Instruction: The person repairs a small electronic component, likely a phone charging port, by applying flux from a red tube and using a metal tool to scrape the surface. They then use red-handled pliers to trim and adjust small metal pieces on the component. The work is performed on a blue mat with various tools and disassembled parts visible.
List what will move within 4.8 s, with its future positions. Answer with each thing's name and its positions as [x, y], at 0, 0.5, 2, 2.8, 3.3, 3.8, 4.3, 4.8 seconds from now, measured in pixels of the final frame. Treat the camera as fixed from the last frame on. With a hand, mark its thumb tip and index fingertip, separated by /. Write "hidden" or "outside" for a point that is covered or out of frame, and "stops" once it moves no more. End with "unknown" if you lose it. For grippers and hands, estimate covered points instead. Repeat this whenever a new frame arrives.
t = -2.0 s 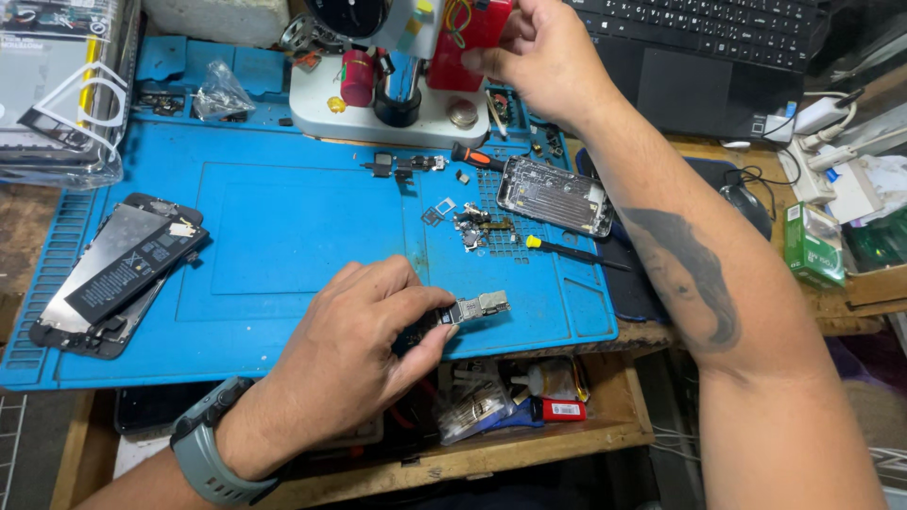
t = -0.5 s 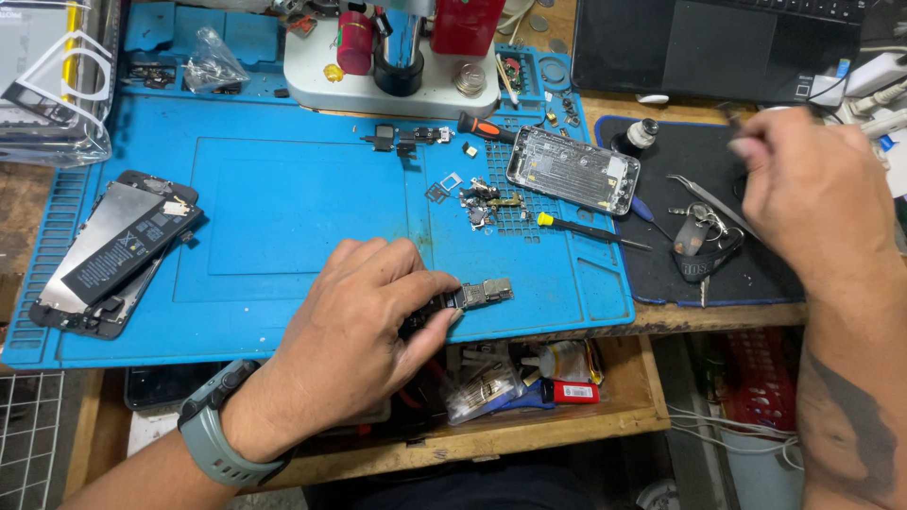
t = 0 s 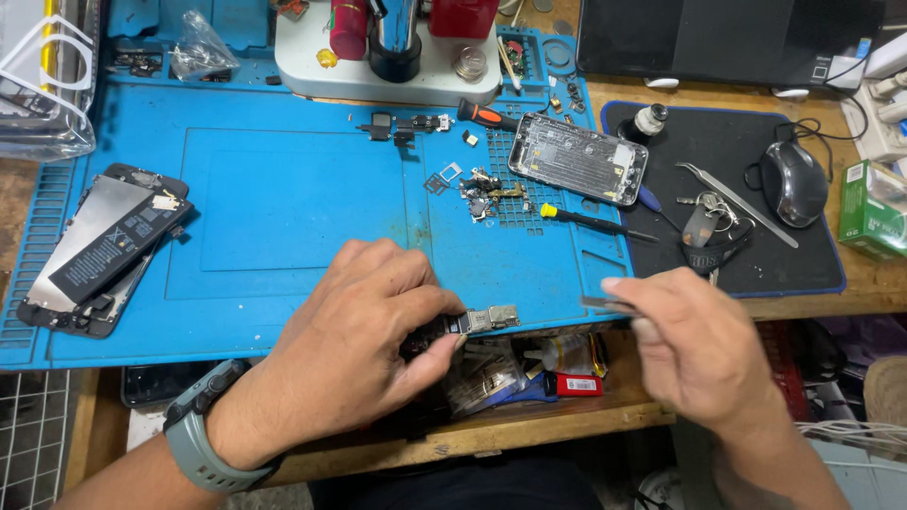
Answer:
metal scraper knife: [618, 306] [577, 331] [560, 334] stops
left hand: [454, 345]/[451, 313] [451, 358]/[442, 327] [450, 359]/[442, 324] [450, 359]/[439, 326] stops
right hand: [634, 314]/[617, 283] [603, 338]/[587, 317] [556, 349]/[529, 333] stops

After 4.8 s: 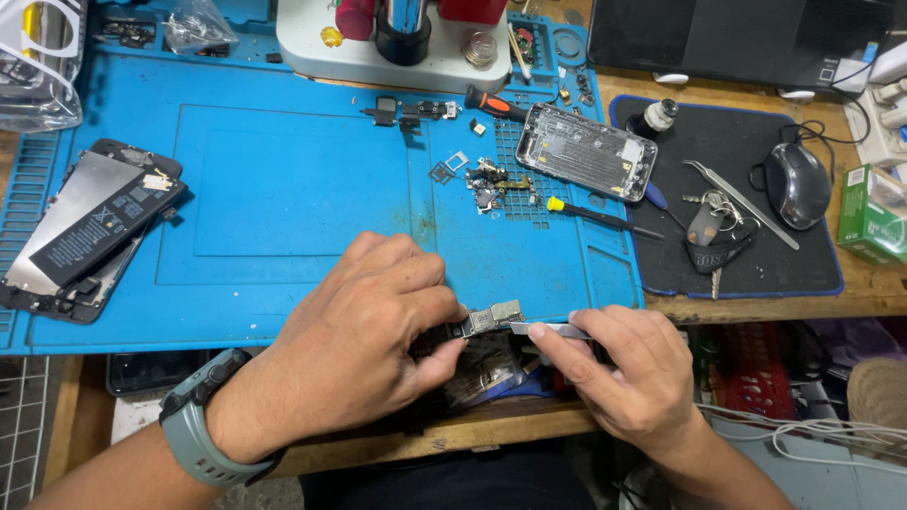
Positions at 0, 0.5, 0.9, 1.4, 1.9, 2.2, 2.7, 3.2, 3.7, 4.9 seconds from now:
metal scraper knife: [568, 331] [568, 332] [568, 332] [565, 331] [561, 325] [561, 327] [637, 281] hidden hidden hidden
right hand: [566, 343]/[539, 326] [564, 346]/[538, 329] [564, 343]/[538, 328] [560, 343]/[534, 324] [556, 346]/[522, 321] [560, 354]/[513, 322] [625, 306]/[572, 268] [560, 87]/[512, 60] [488, 88]/[443, 55] [517, 97]/[450, 35]

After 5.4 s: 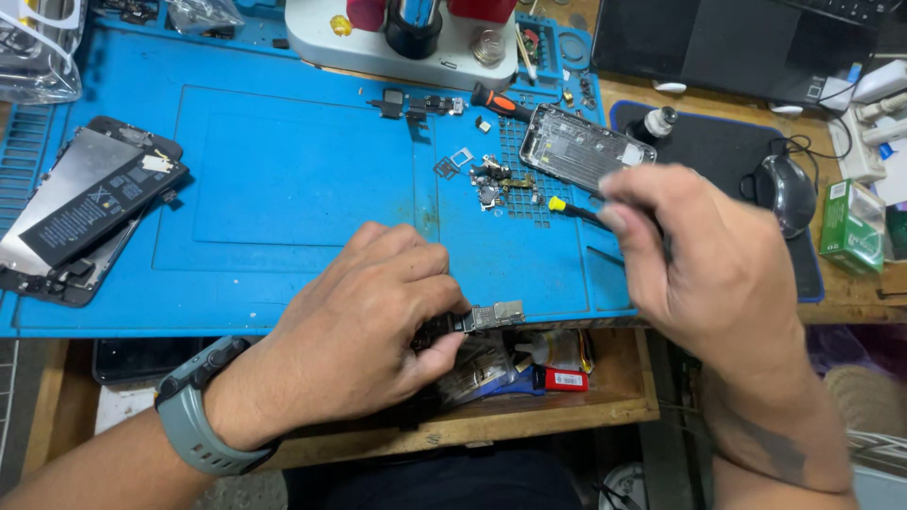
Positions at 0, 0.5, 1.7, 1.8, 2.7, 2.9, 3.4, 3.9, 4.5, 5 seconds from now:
phone logic board: [473, 319] [488, 321] [490, 316] [490, 315] [488, 315] [489, 316] [485, 309] [485, 304] [469, 278] [469, 278]
metal scraper knife: [624, 210] [593, 265] [602, 278] [602, 277] [602, 279] [601, 279] [600, 282] [601, 282] [691, 306] [809, 277]
left hand: [458, 352]/[452, 316] [467, 346]/[466, 313] [466, 341]/[466, 311] [467, 342]/[466, 310] [462, 341]/[465, 311] [463, 342]/[466, 312] [455, 329]/[465, 309] [459, 321]/[462, 305] [445, 290]/[445, 241] [422, 318]/[416, 245]
right hand: [602, 208]/[618, 188] [570, 266]/[570, 247] [575, 273]/[581, 265] [575, 273]/[581, 265] [573, 274]/[581, 265] [573, 274]/[581, 265] [569, 277]/[576, 268] [560, 285]/[571, 272] [680, 280]/[689, 260] [806, 270]/[804, 243]

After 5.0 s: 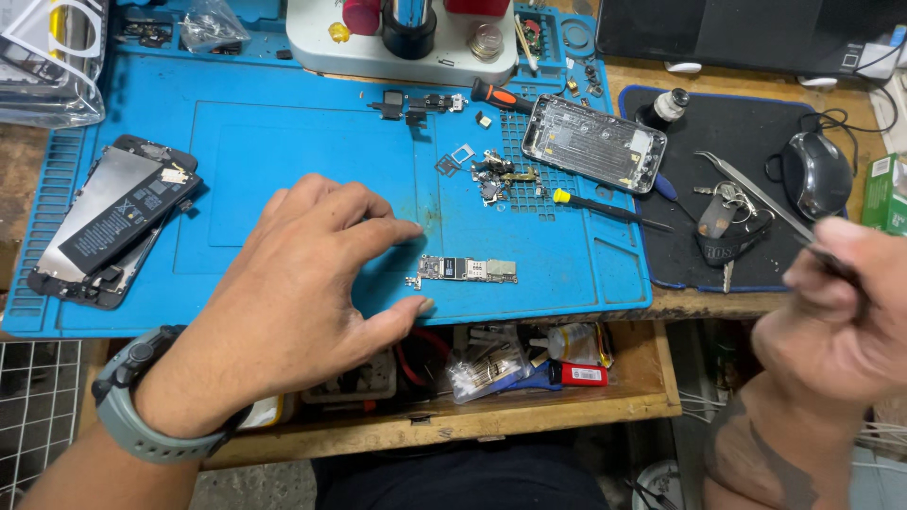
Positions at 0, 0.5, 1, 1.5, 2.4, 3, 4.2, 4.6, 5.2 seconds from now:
phone logic board: [465, 269] [465, 269] [446, 262] [448, 262] [464, 255] [464, 255] [467, 275] [471, 268] [452, 261]
metal scraper knife: [830, 259] [649, 308] [589, 311] [572, 311] [558, 313] hidden [748, 124] stops
left hand: [418, 309]/[410, 238] [420, 305]/[410, 263] [402, 256]/[379, 261] [408, 251]/[382, 258] [489, 350]/[484, 291] [494, 323]/[447, 312] [452, 295]/[451, 263] [447, 289]/[458, 245] [356, 213]/[332, 165]
right hand: [827, 252]/[825, 223] [643, 306]/[646, 258] [585, 316]/[572, 268] [573, 323]/[557, 273] [562, 325]/[558, 285] [702, 199]/[687, 164] [755, 113]/[764, 73] [545, 289]/[550, 256] [674, 372]/[690, 334]

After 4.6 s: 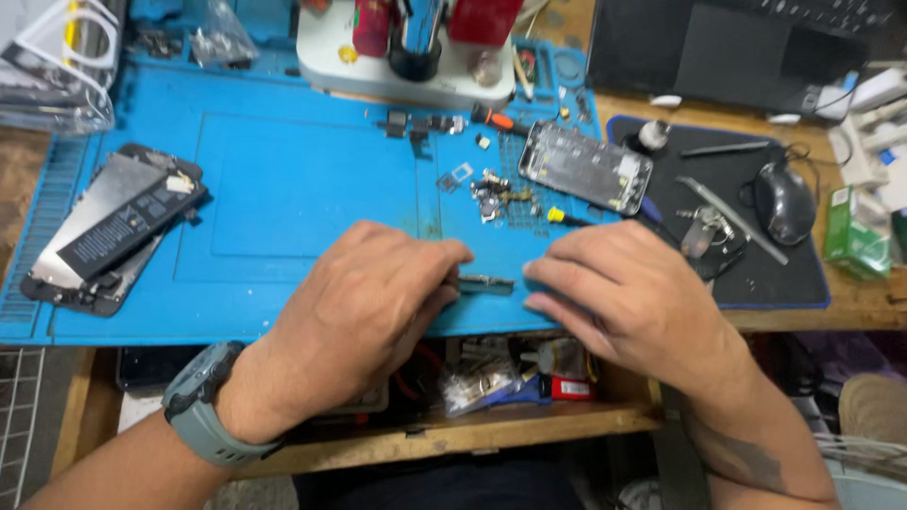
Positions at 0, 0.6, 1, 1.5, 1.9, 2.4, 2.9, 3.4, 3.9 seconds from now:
phone logic board: [471, 283] [451, 277] [451, 277] [451, 277] [451, 277] [469, 281] [491, 297] [469, 280] [466, 271]
red-handled pliers: [408, 375] [408, 375] [411, 375] [410, 386] [477, 470] [655, 362] [615, 312] [564, 261] [554, 280]
left hand: [447, 304]/[460, 262] [365, 230]/[347, 186] [402, 252]/[395, 209] [394, 251]/[395, 207] [421, 284]/[416, 222] [458, 304]/[471, 271] [461, 322]/[485, 296] [458, 289]/[471, 265] [454, 276]/[492, 260]
right hand: [539, 305]/[544, 273] [661, 383]/[675, 347] [435, 397]/[427, 369] [409, 400]/[406, 379] [516, 468]/[518, 428] [700, 375]/[646, 340] [557, 333]/[572, 279] [563, 285]/[532, 245] [577, 281]/[511, 255]

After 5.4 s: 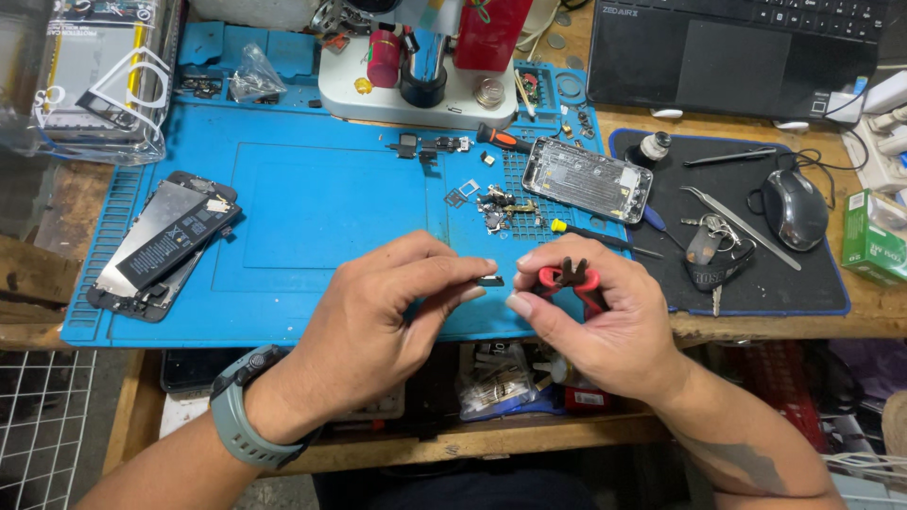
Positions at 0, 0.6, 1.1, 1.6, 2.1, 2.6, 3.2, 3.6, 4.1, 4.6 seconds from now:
phone logic board: [471, 282] [476, 284] [481, 263] [479, 271] [480, 267] [445, 256] stops
red-handled pliers: [574, 283] [565, 276] [606, 258] [606, 272] [605, 270] [556, 272] [571, 302] [561, 313] [569, 311] [549, 315]
left hand: [471, 296]/[489, 268] [479, 300]/[487, 248] [471, 282]/[466, 255] [463, 284]/[463, 266] [464, 281]/[463, 256] [452, 259]/[452, 233] [443, 244]/[439, 198] [439, 248]/[436, 197] [449, 255]/[443, 209] [452, 261]/[444, 200]
right hand: [525, 308]/[525, 272] [514, 300]/[519, 267] [546, 276]/[561, 243] [545, 289]/[563, 255] [544, 293]/[560, 254] [525, 293]/[520, 259] [538, 331]/[533, 285] [534, 340]/[529, 304] [539, 343]/[539, 292] [523, 342]/[519, 302]

